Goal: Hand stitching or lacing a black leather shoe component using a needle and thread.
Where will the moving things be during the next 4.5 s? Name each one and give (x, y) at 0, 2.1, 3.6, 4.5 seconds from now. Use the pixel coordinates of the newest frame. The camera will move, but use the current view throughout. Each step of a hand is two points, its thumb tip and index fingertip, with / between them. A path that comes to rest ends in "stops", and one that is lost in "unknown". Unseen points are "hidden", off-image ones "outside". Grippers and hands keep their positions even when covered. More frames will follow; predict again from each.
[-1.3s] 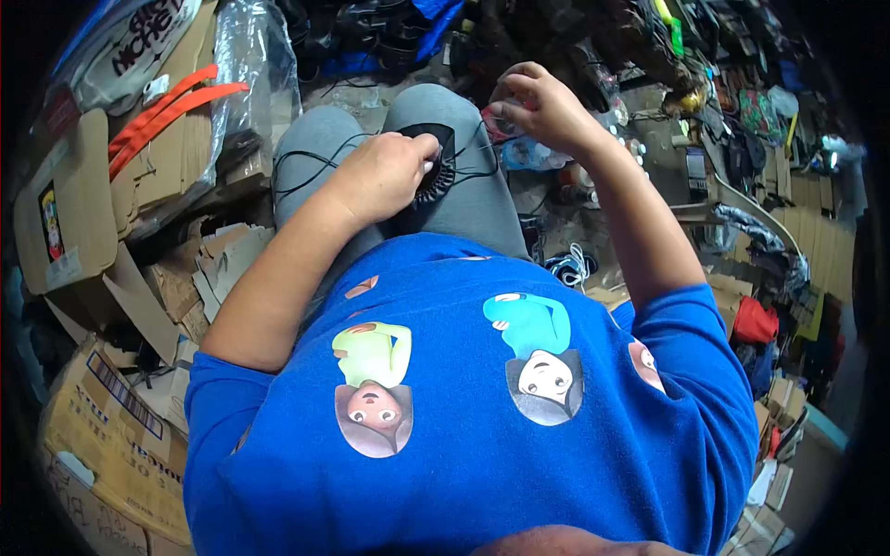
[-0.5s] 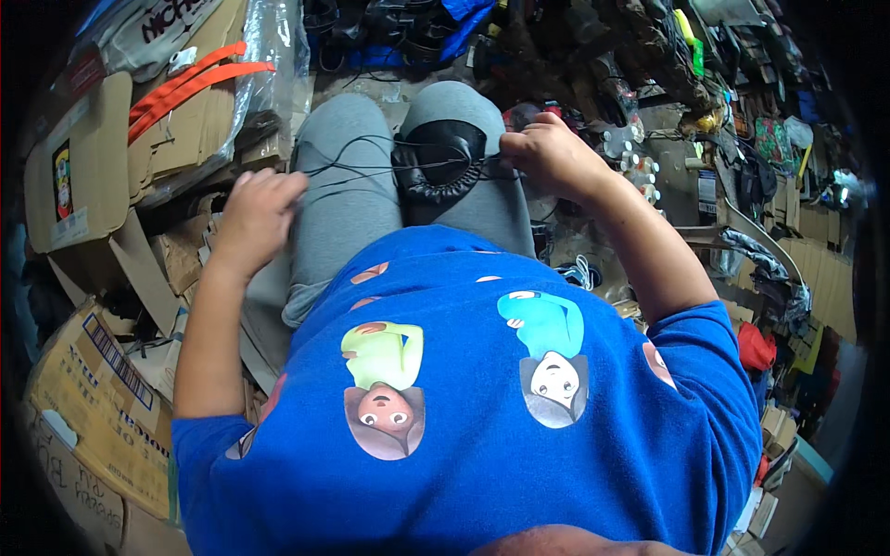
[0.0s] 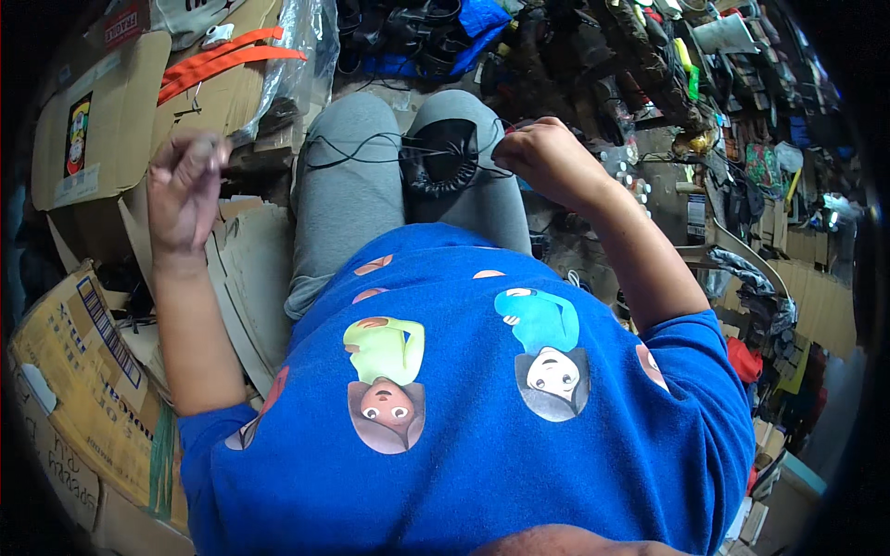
black leather shoe piece with gathered toe: (439, 158) (439, 158) (454, 170) (454, 157)
black thread with needles: (370, 150) (394, 146) (483, 163) (479, 145)
left hand: (214, 150)/(222, 142) (141, 98)/(137, 85) (457, 166)/(478, 159) (417, 103)/(420, 100)
right hand: (503, 162)/(506, 159) (630, 214)/(628, 204) (506, 169)/(489, 166) (513, 124)/(507, 126)

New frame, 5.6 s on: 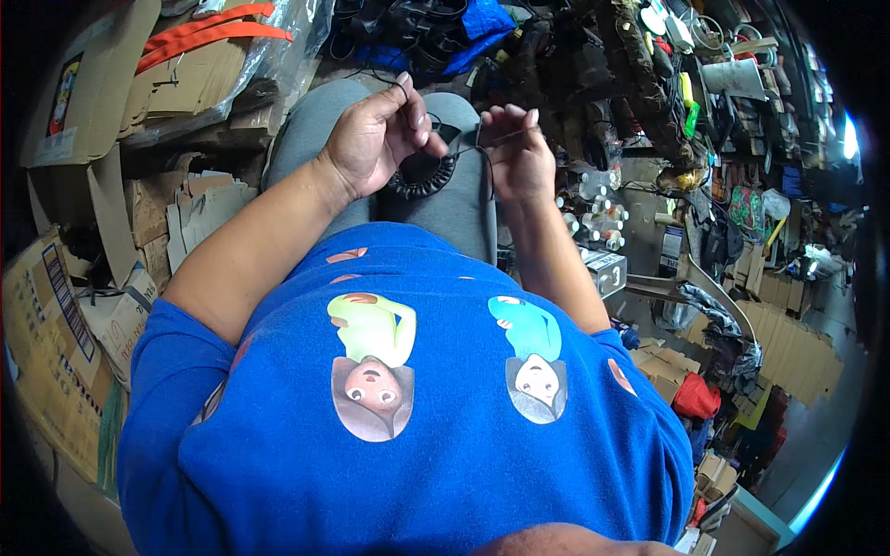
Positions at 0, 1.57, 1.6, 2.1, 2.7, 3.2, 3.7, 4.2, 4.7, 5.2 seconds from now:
black leather shoe piece with gathered toe: (424, 164) (436, 164) (443, 168) (424, 158) (421, 157) (423, 158) (434, 156) (426, 167) (426, 167) (411, 142)
black thread with needles: (453, 147) (309, 140) (315, 137) (419, 218) (413, 224) (340, 89) (337, 101) (325, 117) (322, 117) (392, 117)
left hand: (400, 74)/(413, 113) (412, 207)/(427, 187) (439, 225)/(458, 199) outside/(626, 555) outside/(659, 465) (291, 20)/outside (425, 171)/(424, 152) (417, 186)/(416, 172) (417, 186)/(427, 163) (365, 85)/(402, 67)
right hand: (533, 113)/(509, 115) (461, 175)/(478, 176) (463, 172)/(480, 177) (459, 161)/(482, 164) (462, 163)/(483, 158) (501, 200)/(520, 207) (462, 151)/(469, 135) (447, 173)/(463, 171) (443, 161)/(454, 167) (442, 160)/(449, 166)

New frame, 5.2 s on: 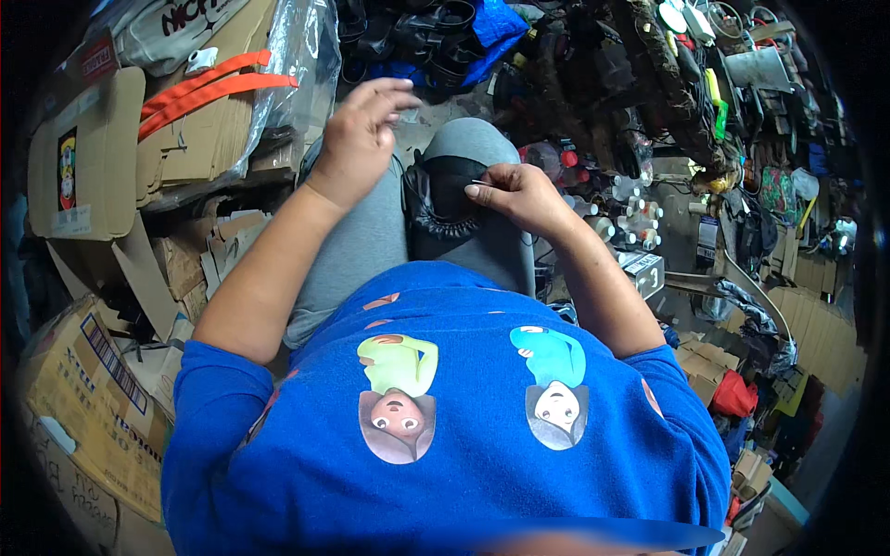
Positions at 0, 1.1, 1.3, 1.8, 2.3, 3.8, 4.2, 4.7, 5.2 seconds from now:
black thread with needles: (414, 152) (413, 122) (415, 118) (407, 103) hidden hidden hidden hidden hidden
black leather shoe upper with padded collar: hidden (414, 39) (424, 36) (419, 36) (419, 49) (418, 63) (421, 57) (426, 57) (418, 61)
left hand: (380, 126)/(416, 103) (398, 46)/(388, 36) (413, 44)/(403, 41) (412, 19)/(417, 22) (417, 46)/(422, 38) (408, 43)/(416, 41) (413, 65)/(423, 58) (427, 64)/(427, 61) (429, 70)/(431, 65)
right hand: (470, 193)/(478, 195) (464, 169)/(478, 180) (463, 168)/(479, 180) (489, 132)/(490, 115) (441, 72)/(444, 71) (448, 77)/(441, 68) (436, 75)/(432, 72) (453, 54)/(441, 45) (450, 55)/(440, 49)

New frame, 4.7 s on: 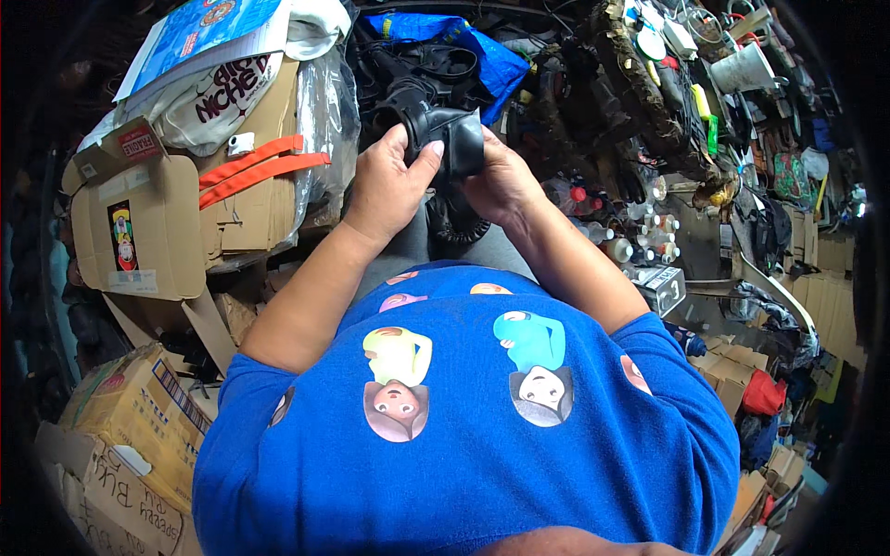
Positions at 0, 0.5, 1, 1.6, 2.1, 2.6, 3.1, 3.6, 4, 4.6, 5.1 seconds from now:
black leather shoe upper with padded collar: (437, 136) (431, 137) (409, 160) (410, 182) (410, 179) (412, 177) (443, 181) (467, 174) (466, 175) (463, 151) (458, 158)
left hand: (439, 144)/(438, 139) (441, 148)/(443, 141) (405, 178)/(383, 181) (384, 180)/(376, 190) (392, 176)/(380, 183) (397, 177)/(385, 184) (410, 173)/(409, 172) (461, 177)/(462, 160) (451, 158)/(459, 153) (453, 123)/(450, 125) (461, 146)/(450, 133)
right hand: (459, 131)/(448, 121) (458, 125)/(448, 122) (401, 167)/(404, 167) (415, 179)/(415, 183) (416, 174)/(419, 163) (430, 180)/(436, 173) (459, 187)/(459, 187) (519, 158)/(496, 160) (541, 147)/(515, 155) (510, 125)/(499, 141) (501, 129)/(493, 150)

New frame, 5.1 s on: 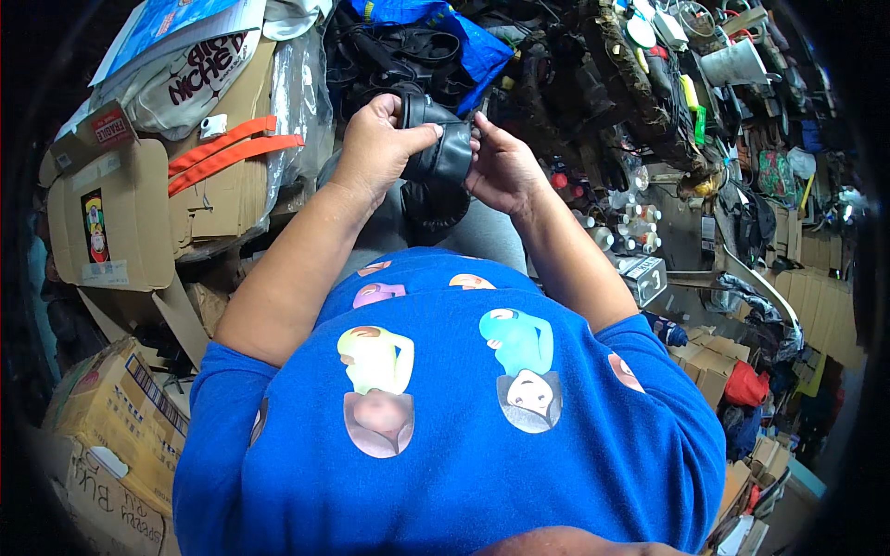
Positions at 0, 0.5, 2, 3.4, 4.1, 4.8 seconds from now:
black leather shoe upper with padded collar: (435, 139) (414, 135) (367, 95) (408, 110) (415, 118) (524, 96)
left hand: (439, 126)/(428, 112) (411, 115)/(401, 109) (367, 73)/(351, 71) (379, 93)/(388, 76) (396, 102)/(411, 85) (330, 110)/(337, 99)
right hand: (482, 110)/(473, 131) (474, 114)/(457, 124) (481, 124)/(472, 122) (452, 127)/(430, 112) (450, 109)/(443, 122) (525, 87)/(536, 70)

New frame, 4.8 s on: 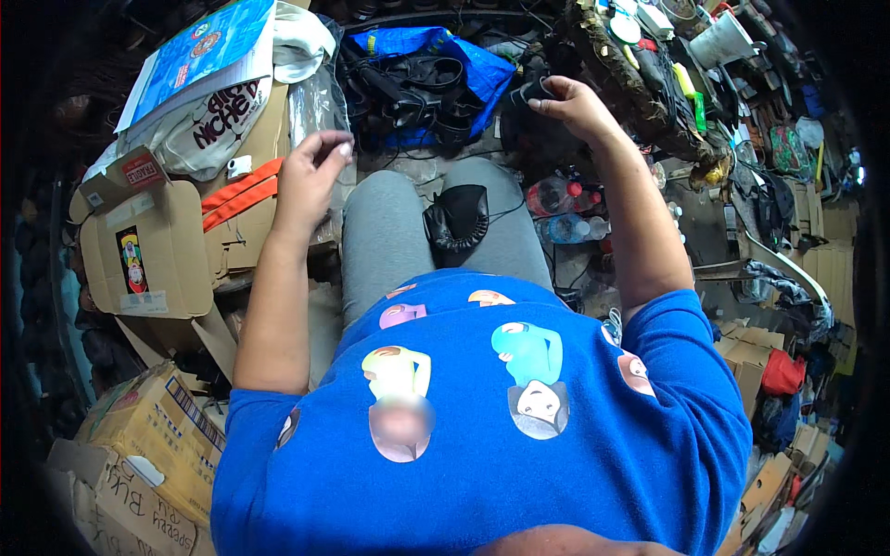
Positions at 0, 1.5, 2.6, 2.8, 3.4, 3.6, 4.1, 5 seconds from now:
black leather shoe piece with gathered toe: (458, 218) (458, 218) (458, 218) (466, 222) (468, 232) (464, 239) stops
black thread with needles: (509, 208) (410, 175) (409, 335) (391, 227) (387, 210) (480, 213) (506, 235) (513, 211)
left hand: (347, 146)/(352, 135) (401, 207)/(399, 170) (220, 361)/(239, 354) (364, 261)/(365, 244) (451, 268)/(452, 251) (465, 235)/(471, 216) (476, 227)/(469, 216) (454, 252)/(453, 242)
right hand: (527, 103)/(536, 84) (415, 191)/(412, 178) (455, 278)/(441, 250) (479, 230)/(498, 202) (493, 231)/(503, 228) (491, 237)/(507, 225) (526, 238)/(533, 227) (782, 251)/(779, 257)

